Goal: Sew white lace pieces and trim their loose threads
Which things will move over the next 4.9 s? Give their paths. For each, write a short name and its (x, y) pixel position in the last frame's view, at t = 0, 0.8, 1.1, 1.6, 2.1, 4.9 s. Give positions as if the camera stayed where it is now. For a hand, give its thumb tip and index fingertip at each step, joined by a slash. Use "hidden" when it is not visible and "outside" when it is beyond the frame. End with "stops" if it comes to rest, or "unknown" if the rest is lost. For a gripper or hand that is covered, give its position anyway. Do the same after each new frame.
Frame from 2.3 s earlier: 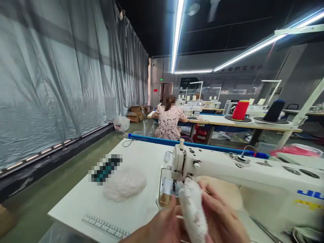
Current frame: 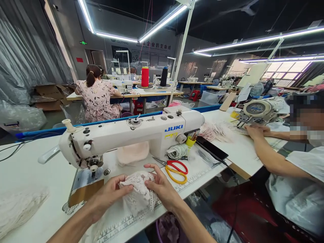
patterned white lace piece: (139, 190) (127, 196) (128, 194) (65, 231) outside hidden
left hand: (135, 184)/(136, 183) (126, 187)/(132, 175) (121, 185)/(127, 178) unknown
right hand: (144, 181)/(145, 168) (146, 181)/(142, 170) (143, 181)/(139, 168) (101, 196)/(100, 194) (101, 207)/(98, 208) (8, 194)/(22, 198)

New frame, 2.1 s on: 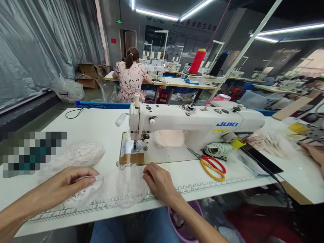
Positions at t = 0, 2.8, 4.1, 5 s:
stack of white lace pieces: (75, 159) (84, 160) (77, 158) (77, 158)
sheer white lace piece: (127, 186) (127, 186) (135, 183) (124, 160)
patterned white lace piece: (84, 192) outside (164, 180) (167, 166)
left hand: (101, 175)/(98, 183) outside (132, 190)/(142, 179) (68, 161)/(84, 146)
right hand: (147, 175)/(145, 174) (91, 143)/(97, 148) (160, 170)/(156, 166) unknown

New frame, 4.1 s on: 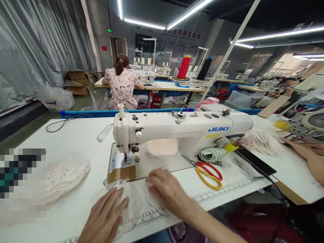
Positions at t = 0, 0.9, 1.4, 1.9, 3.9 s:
sheer white lace piece: (126, 202) (111, 177) hidden hidden hidden
patterned white lace piece: (157, 197) (160, 179) (162, 169) (164, 160) hidden
left hand: (120, 215)/(132, 199) (40, 187)/(61, 166) unknown

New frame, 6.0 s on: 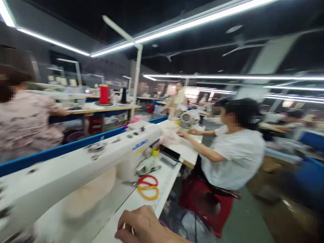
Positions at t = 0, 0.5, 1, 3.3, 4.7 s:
patterned white lace piece: hidden hidden (136, 210) (94, 217) (113, 198)
small clear plastic bag: hidden (176, 162) (184, 219) hidden hidden
right hand: (122, 229)/(122, 224) (162, 160)/(164, 161) (186, 197)/(181, 203) (93, 198)/(85, 190) outside

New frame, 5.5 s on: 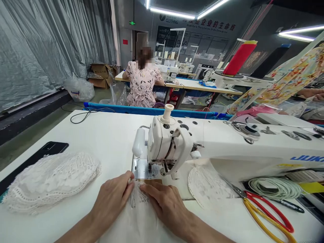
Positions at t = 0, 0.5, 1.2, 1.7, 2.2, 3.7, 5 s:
sheer white lace piece: (136, 213) (139, 212) (150, 195) (148, 192) (151, 195) (149, 195) (147, 168)
left hand: (132, 181)/(132, 185) (130, 186)/(138, 184) (148, 176)/(149, 181) (146, 177)/(152, 180) (146, 200)/(154, 200) (147, 211)/(153, 207) (150, 190)/(154, 184)
right hand: (148, 192)/(139, 187) (148, 193)/(145, 187) (163, 182)/(156, 181) (158, 192)/(158, 187) (157, 207)/(156, 205) (156, 215)/(159, 212) (156, 209)/(156, 185)

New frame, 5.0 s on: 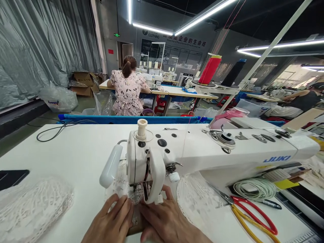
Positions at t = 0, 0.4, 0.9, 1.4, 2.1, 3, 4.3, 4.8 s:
sheer white lace piece: (129, 189) (128, 188) (127, 180) outside hidden hidden hidden hidden
left hand: (131, 219)/(137, 208) (133, 215)/(137, 205) (133, 206)/(134, 190) outside unknown
right hand: outside/(139, 210) (141, 242)/(139, 207) (139, 218)/(142, 199) outside/(134, 210) unknown

